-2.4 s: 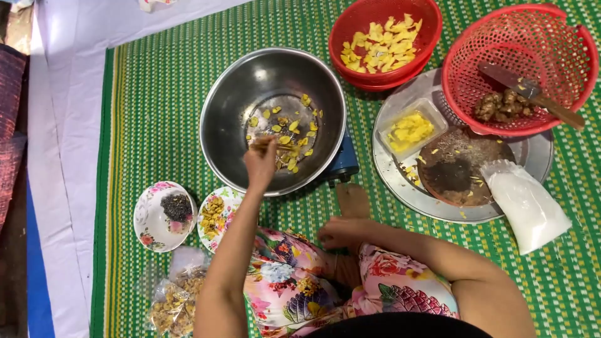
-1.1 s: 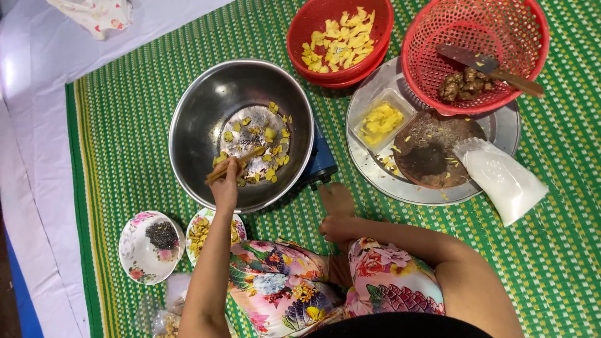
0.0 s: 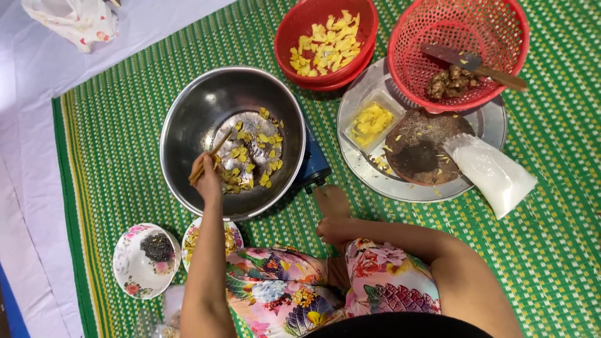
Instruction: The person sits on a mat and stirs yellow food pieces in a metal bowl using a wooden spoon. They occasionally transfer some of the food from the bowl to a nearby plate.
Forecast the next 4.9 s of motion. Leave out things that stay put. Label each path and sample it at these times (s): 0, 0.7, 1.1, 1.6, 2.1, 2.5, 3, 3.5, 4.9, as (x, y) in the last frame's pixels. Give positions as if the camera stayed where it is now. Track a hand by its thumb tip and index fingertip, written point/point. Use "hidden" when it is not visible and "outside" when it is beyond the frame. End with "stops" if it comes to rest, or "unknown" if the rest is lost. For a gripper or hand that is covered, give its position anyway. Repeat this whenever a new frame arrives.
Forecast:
wooden chopsticks: (210, 156) (239, 151) (204, 175) (225, 191) (234, 183) (240, 178) (242, 174) (246, 171) (258, 180)
left hand: (207, 155)/(207, 152) (241, 145)/(243, 143) (210, 172)/(213, 167) (231, 190)/(237, 186) (242, 186)/(240, 179) (243, 181)/(232, 165) (251, 233)/(239, 221) (266, 244)/(259, 236) (264, 244)/(261, 240)
right hand: (314, 195)/(322, 200) (313, 201)/(326, 214) (315, 184)/(329, 200) (315, 232)/(315, 221) (231, 193)/(224, 188) (233, 194)/(233, 181) (242, 177)/(236, 173) (247, 171)/(246, 163) (267, 174)/(261, 175)

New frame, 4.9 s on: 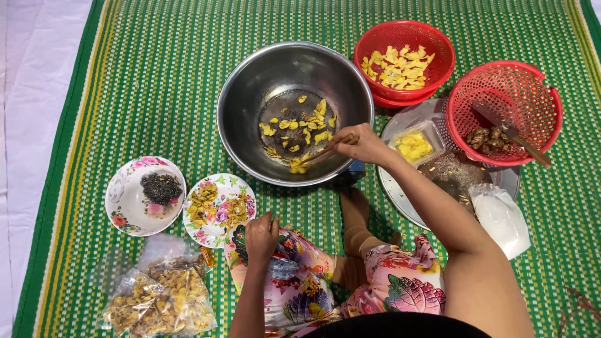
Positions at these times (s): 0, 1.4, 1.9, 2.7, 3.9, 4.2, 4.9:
wooden chopsticks: (327, 150) (336, 144) (339, 118) (345, 121) (294, 163) (321, 123) (283, 141)
left hand: (275, 218)/(272, 214) (277, 218)/(274, 215) (278, 218)/(274, 214) (279, 218)/(276, 214) (288, 216)/(285, 210) stops
right hand: (339, 149)/(332, 147) (345, 148)/(340, 147) (344, 127)/(339, 121) (352, 128)/(347, 123) (311, 167)/(301, 164) (330, 130)/(324, 125) (295, 143)/(289, 140)

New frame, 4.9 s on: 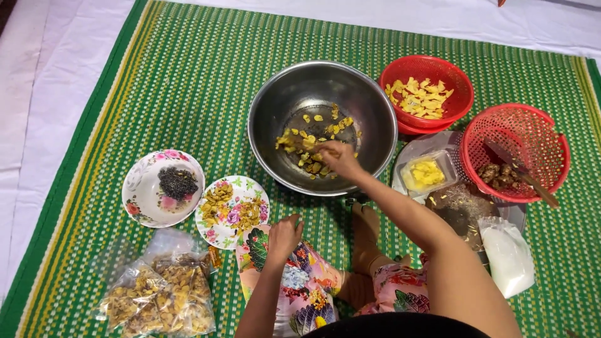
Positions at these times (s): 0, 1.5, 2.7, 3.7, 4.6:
wooden chopsticks: (310, 147) (361, 145) (364, 165) (350, 161) (345, 145)
right hand: (321, 151)/(316, 147) (368, 149)/(366, 144) (370, 170)/(366, 166) (362, 166)/(359, 159) (353, 150)/(348, 146)

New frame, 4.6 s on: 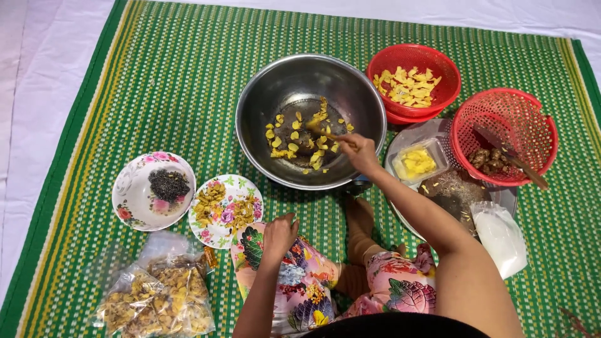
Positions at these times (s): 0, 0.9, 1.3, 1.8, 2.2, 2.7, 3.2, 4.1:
wooden chopsticks: (332, 137) (286, 153) (317, 149) (340, 131) (328, 161) (346, 133) (337, 165) (340, 155)
right hand: (340, 142)/(335, 139) (290, 162)/(285, 158) (323, 162)/(317, 155) (344, 144)/(339, 134) (338, 167)/(331, 163) (354, 145)/(350, 141) (354, 169)/(349, 166) (353, 160)/(347, 155)

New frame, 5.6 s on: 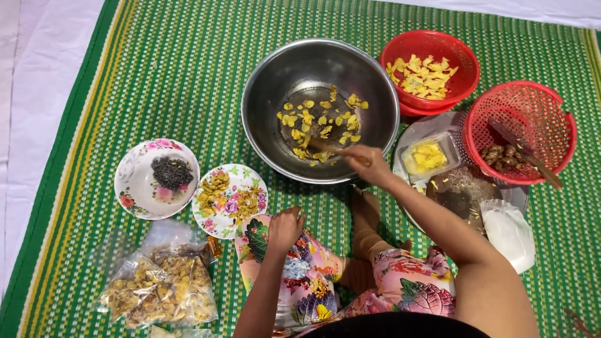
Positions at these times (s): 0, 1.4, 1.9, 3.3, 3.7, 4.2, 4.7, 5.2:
wooden chopsticks: (338, 151) (320, 130) (343, 126) (383, 139) (368, 147) (357, 153) (361, 136) (337, 167)
right hand: (346, 157)/(340, 153) (323, 134)/(317, 129) (352, 136)/(347, 132) (395, 142)/(388, 137) (378, 153)/(372, 152) (367, 164)/(364, 164) (363, 160)/(368, 156) (351, 175)/(344, 173)

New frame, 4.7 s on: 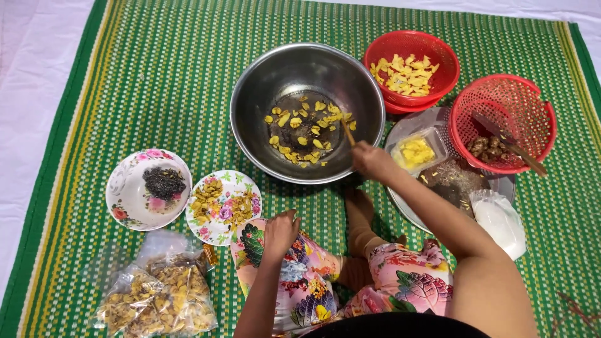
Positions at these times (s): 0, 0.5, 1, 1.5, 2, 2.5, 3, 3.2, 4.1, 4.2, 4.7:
wooden chopsticks: (350, 137) (328, 169) (351, 149) (358, 140) (337, 162) (350, 153) (358, 149) (350, 158) (347, 156) (344, 146) (328, 158)
right hand: (354, 160)/(358, 156) (343, 175)/(336, 174) (360, 161)/(355, 156) (371, 147)/(365, 145) (352, 165)/(346, 163) (364, 156)/(358, 153) (367, 154)/(363, 150) (358, 164)/(353, 162) (349, 165)/(343, 160) (353, 159)/(348, 153) (335, 168)/(329, 163)

